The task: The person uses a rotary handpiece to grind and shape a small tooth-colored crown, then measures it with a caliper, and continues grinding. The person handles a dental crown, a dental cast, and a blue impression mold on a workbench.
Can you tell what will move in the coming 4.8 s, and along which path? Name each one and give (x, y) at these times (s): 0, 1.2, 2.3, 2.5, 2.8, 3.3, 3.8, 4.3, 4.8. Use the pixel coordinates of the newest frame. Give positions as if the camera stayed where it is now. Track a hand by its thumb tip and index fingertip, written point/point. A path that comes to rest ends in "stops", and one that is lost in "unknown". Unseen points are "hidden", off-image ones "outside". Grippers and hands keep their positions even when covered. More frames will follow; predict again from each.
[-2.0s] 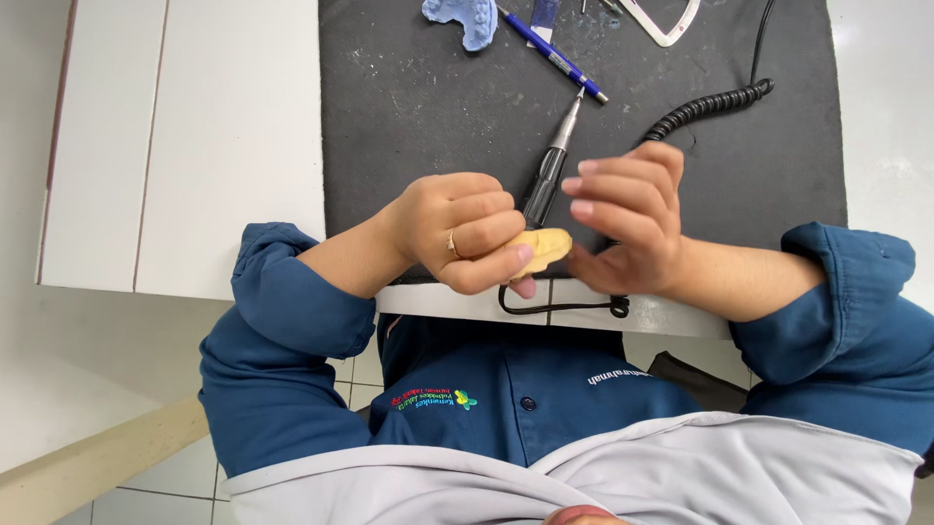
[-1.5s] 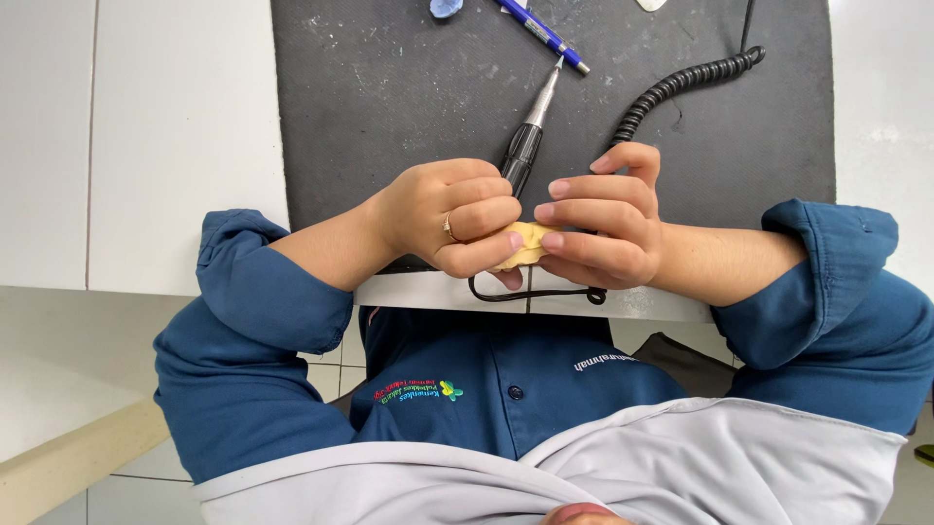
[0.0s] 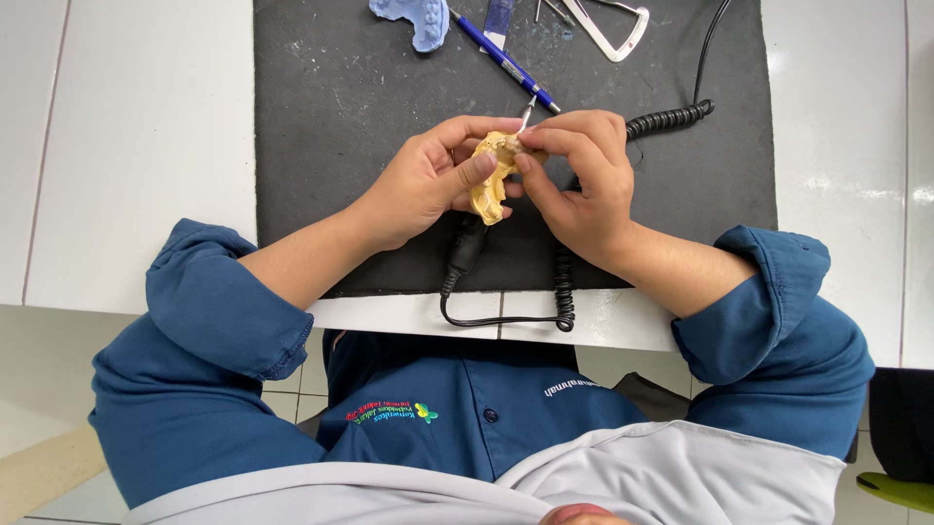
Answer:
left hand: (491, 155)/(519, 128) (472, 144)/(499, 118) (496, 173)/(520, 130) (494, 164)/(519, 135) (494, 156)/(517, 133) (492, 152)/(518, 133) (486, 146)/(516, 131) (480, 139)/(519, 148) (474, 129)/(511, 142)
right hand: (521, 154)/(530, 139) (591, 130)/(603, 95) (516, 160)/(524, 141) (516, 158)/(524, 140) (516, 154)/(524, 137) (520, 154)/(528, 133) (523, 155)/(517, 139) (526, 148)/(523, 132) (534, 142)/(527, 128)

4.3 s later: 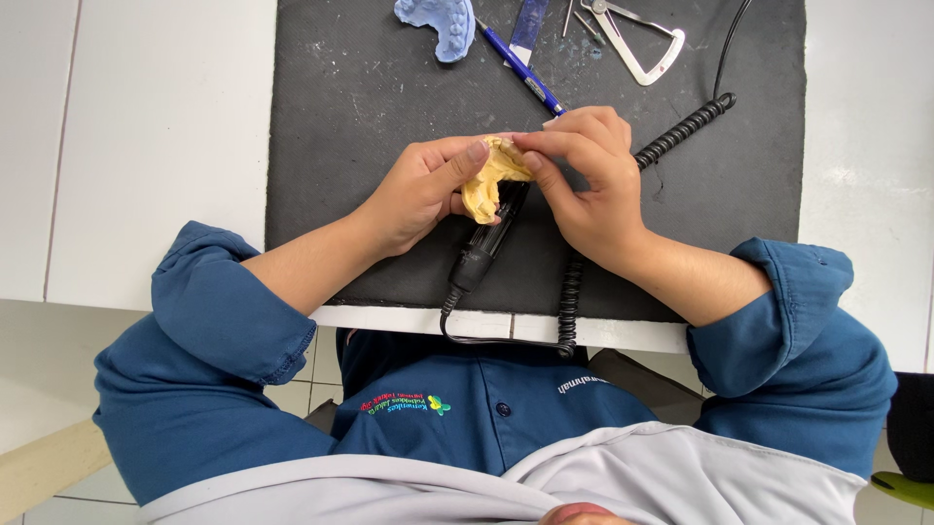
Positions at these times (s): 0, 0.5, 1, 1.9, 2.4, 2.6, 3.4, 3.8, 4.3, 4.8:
yellow dental cast: (489, 174) (488, 171) (486, 181) (488, 194) (488, 195) (487, 196) (483, 194) (479, 183) (475, 188) (454, 210)
small tooth-colored crown: (511, 146) (514, 148) (508, 153) (511, 166) (512, 165) (511, 168) (504, 171) (500, 160) (490, 155) (472, 174)
metal caliper: (638, 38) (638, 38) (638, 38) (638, 38) (638, 38) (638, 38) (638, 38) (638, 38) (638, 38) (615, 53)
left hand: (480, 146)/(520, 155) (475, 136)/(512, 149) (487, 147)/(505, 152) (498, 165)/(502, 163) (498, 163)/(498, 164) (498, 163)/(499, 164) (488, 160)/(498, 166) (478, 149)/(491, 160) (488, 174)/(479, 147) (465, 187)/(458, 170)
right hand: (527, 156)/(524, 140) (535, 151)/(528, 136) (521, 170)/(520, 141) (517, 174)/(514, 159) (517, 174)/(516, 159) (516, 177)/(514, 161) (582, 240)/(586, 233) (672, 418)/(657, 436) (786, 426)/(784, 472) (620, 81)/(650, 11)

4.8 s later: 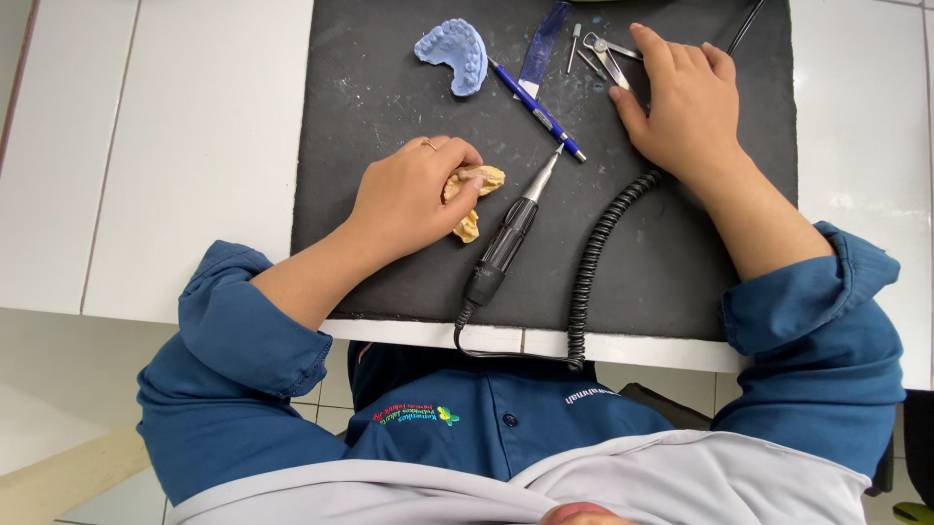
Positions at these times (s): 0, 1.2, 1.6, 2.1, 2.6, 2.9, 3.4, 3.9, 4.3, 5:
small tooth-colored crown: (486, 174) (482, 150) (483, 152) (481, 154) (489, 168) stops
metal caliper: (613, 61) (613, 81) (551, 182) (541, 198) (548, 215) (550, 215) (550, 214) (551, 212) (553, 207) (560, 214)
left hand: (479, 184)/(473, 170) (482, 159)/(482, 140) (483, 162)/(483, 140) (481, 162)/(482, 142) (484, 174)/(488, 157) stops
right hand: (622, 94)/(645, 31) (599, 111)/(619, 105) (548, 194)/(564, 189) (566, 217)/(529, 222) (560, 235)/(534, 232) (565, 231)/(541, 234) (569, 230)/(542, 234) (572, 224)/(541, 231) (577, 184)/(539, 224) (581, 227)/(547, 227)

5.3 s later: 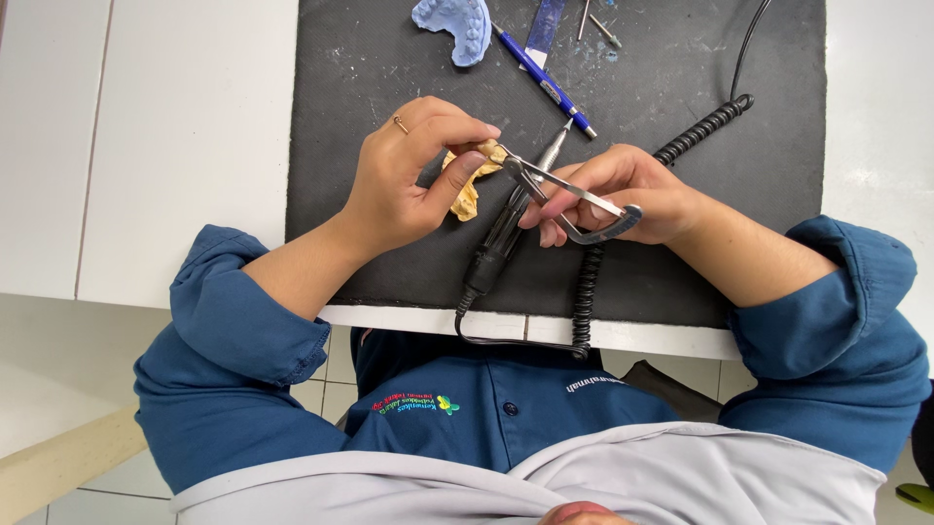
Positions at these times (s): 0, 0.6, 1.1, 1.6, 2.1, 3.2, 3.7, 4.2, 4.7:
right hand: (600, 201)/(553, 211) (585, 189)/(546, 213) (592, 184)/(545, 211) (602, 182)/(543, 212) (594, 191)/(542, 212) (609, 167)/(540, 208) (591, 176)/(534, 207) (578, 181)/(528, 205) (602, 174)/(530, 207)

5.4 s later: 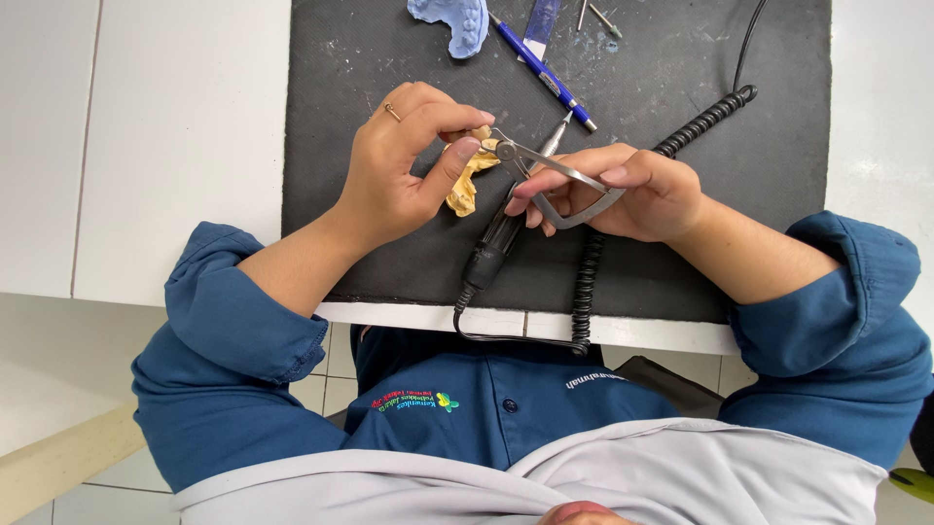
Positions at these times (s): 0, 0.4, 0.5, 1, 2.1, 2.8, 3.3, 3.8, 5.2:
small tooth-colored crown: (482, 133) (481, 131) (485, 136) (455, 101) (459, 131) (467, 145) (465, 143) (468, 143) (479, 136)
metal caliper: (559, 181) (555, 182) (556, 184) (549, 191) (525, 196) (528, 198) (531, 195) (544, 188) (551, 193)
left hand: (477, 140)/(482, 125) (476, 137)/(482, 123) (478, 139)/(482, 125) (452, 115)/(455, 91) (448, 104)/(464, 114) (462, 122)/(473, 126) (461, 118)/(473, 124) (462, 116)/(472, 122) (464, 133)/(488, 114)
right hand: (615, 176)/(530, 192) (601, 180)/(525, 191) (599, 183)/(526, 193) (578, 191)/(516, 200) (548, 219)/(516, 207) (546, 222)/(514, 211) (556, 206)/(519, 206) (577, 178)/(525, 189) (578, 195)/(529, 190)

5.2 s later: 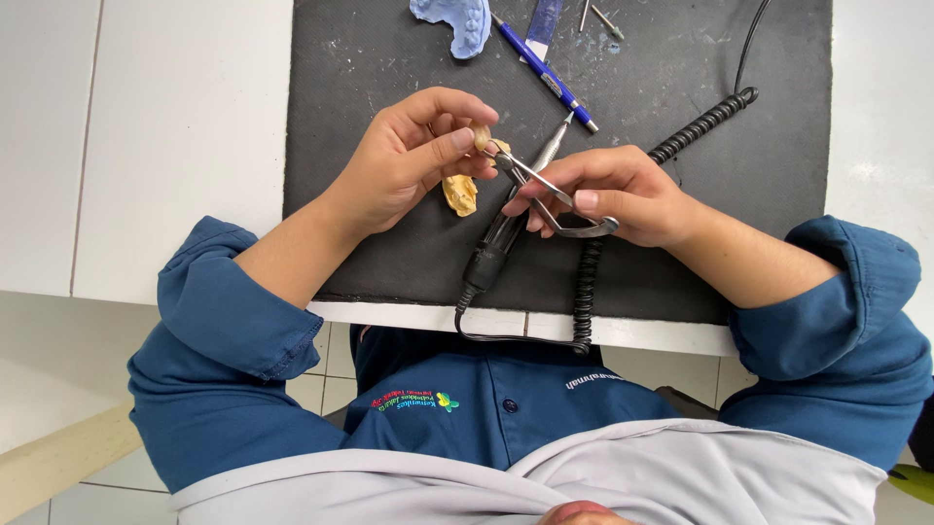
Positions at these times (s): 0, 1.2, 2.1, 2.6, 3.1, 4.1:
metal caliper: (553, 194) (561, 179) (567, 183) (571, 184) (519, 238) (519, 247)
left hand: (466, 134)/(491, 115) (468, 132)/(483, 116) (471, 136)/(482, 122) (477, 144)/(485, 124) (481, 167)/(495, 160) (478, 175)/(495, 164)
right hand: (581, 196)/(531, 190) (598, 163)/(535, 171) (598, 180)/(537, 170) (600, 184)/(540, 173) (542, 245)/(516, 229) (541, 252)/(518, 237)

